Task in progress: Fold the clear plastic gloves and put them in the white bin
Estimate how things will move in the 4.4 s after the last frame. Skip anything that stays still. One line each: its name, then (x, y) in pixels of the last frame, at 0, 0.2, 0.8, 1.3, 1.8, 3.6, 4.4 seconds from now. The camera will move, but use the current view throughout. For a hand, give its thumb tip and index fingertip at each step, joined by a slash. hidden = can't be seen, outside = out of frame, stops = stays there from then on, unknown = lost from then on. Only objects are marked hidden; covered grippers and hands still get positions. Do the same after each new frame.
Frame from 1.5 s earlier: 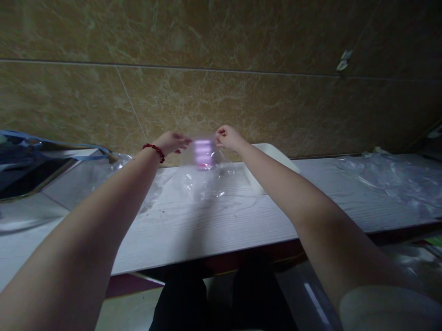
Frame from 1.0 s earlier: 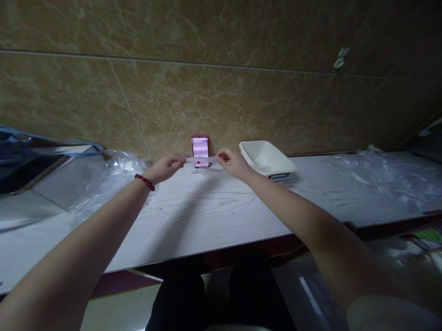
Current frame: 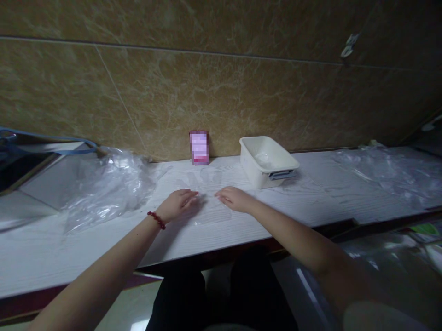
left hand: (194, 207)/(200, 199) (203, 196)/(205, 187) (181, 182)/(176, 178) (181, 181)/(180, 183) (185, 181)/(178, 171) (190, 191)/(192, 185) (189, 189)/(191, 184)
right hand: (221, 203)/(217, 201) (211, 192)/(207, 186) (210, 186)/(211, 176) (196, 203)/(191, 197) (194, 198)/(190, 192) (205, 184)/(203, 183) (206, 184)/(204, 184)

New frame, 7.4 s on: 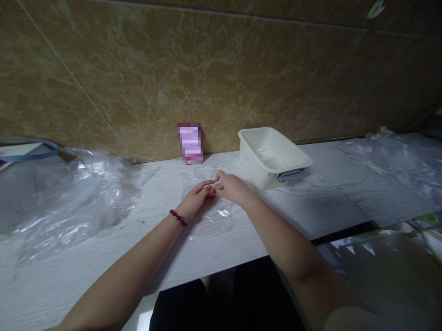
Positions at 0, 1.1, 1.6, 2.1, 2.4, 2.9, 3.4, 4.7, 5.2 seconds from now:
clear plastic glove: (209, 202) (212, 208) (214, 209) (212, 209) (213, 209) (213, 212) (213, 213) (208, 230) (208, 234)
left hand: (211, 186)/(215, 182) (215, 187)/(215, 187) (211, 192)/(215, 187) (207, 193)/(211, 187) (209, 195)/(213, 187) (222, 210)/(225, 197) (220, 207)/(219, 195) (190, 290)/(203, 282) (185, 290)/(193, 283)
right hand: (217, 189)/(216, 181) (227, 196)/(224, 188) (224, 212)/(222, 197) (222, 216)/(220, 199) (222, 216)/(221, 200) (224, 226)/(223, 207) (229, 254)/(227, 225) (241, 274)/(233, 241) (238, 275)/(228, 241)

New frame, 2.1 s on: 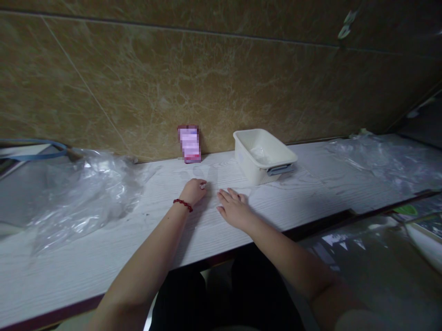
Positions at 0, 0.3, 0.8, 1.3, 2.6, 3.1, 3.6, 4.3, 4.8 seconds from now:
clear plastic glove: (211, 202) (211, 202) (211, 204) (211, 206) (207, 219) (207, 221) (210, 239) (204, 206) (200, 205)
left hand: (205, 188)/(209, 183) (207, 190)/(211, 183) (219, 202)/(222, 192) (217, 200)/(217, 190) (192, 269)/(204, 261) (188, 267)/(195, 261) (190, 274)/(199, 258) (188, 206)/(186, 207) (185, 204)/(182, 209)
right hand: (219, 207)/(218, 193) (219, 208)/(218, 194) (221, 216)/(220, 200) (226, 238)/(224, 215) (236, 256)/(229, 228) (234, 255)/(225, 227) (232, 247)/(218, 241) (217, 195)/(221, 196) (215, 193)/(217, 193)

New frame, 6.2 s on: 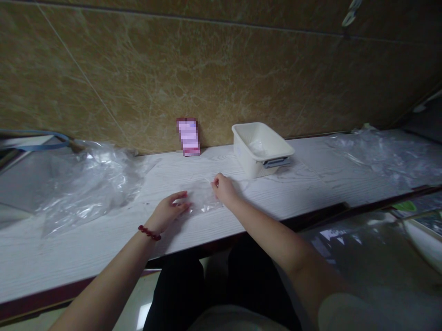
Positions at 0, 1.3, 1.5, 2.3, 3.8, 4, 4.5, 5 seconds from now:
clear plastic glove: (200, 196) (197, 198) (197, 198) (200, 201) (194, 202) stops
left hand: (192, 203)/(188, 195) (177, 205)/(178, 196) (179, 201)/(180, 192) (193, 215)/(194, 197) unknown
right hand: (213, 183)/(214, 183) (212, 189)/(210, 182) (212, 190)/(210, 182) (209, 201)/(212, 185) (204, 210)/(207, 192) (204, 210)/(206, 192) unknown

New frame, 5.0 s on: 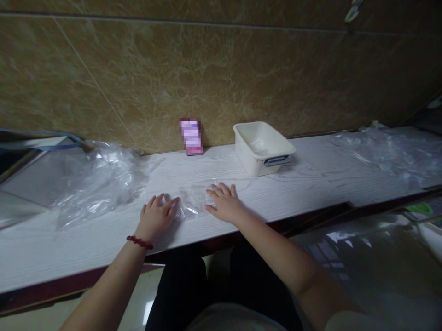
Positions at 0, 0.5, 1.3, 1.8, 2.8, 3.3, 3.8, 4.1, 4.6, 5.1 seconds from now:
clear plastic glove: (193, 201) (195, 201) (194, 201) (191, 201) (191, 203) (196, 202) (198, 199) (200, 199) (206, 198) (208, 200)
left hand: (173, 208)/(177, 198) (179, 203)/(179, 196) (177, 206)/(180, 197) (179, 213)/(180, 196) (179, 221)/(179, 221) (192, 202)/(193, 193) (194, 201)/(190, 189) (195, 206)/(184, 189) (197, 213)/(194, 198) (215, 219)/(207, 200)

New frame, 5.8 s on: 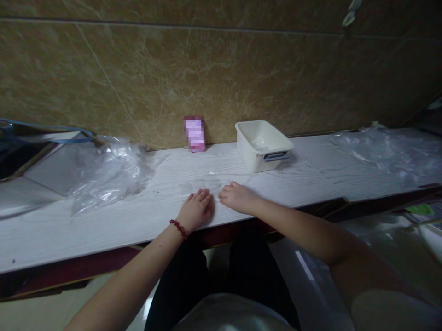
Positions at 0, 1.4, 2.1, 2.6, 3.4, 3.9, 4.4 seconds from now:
clear plastic glove: (209, 191) (202, 191) (203, 200) (206, 201) (212, 192) (210, 197) (206, 204)
left hand: (211, 207)/(213, 196) (191, 182)/(201, 178) (190, 194)/(195, 184) (187, 193)/(191, 193) (197, 194)/(199, 184) (197, 206)/(201, 189) (195, 209)/(201, 192)
right hand: (222, 202)/(222, 204) (220, 187)/(216, 184) (217, 191)/(214, 189) (224, 187)/(220, 187) (217, 205)/(222, 198) (220, 202)/(225, 196) (220, 203)/(226, 202)

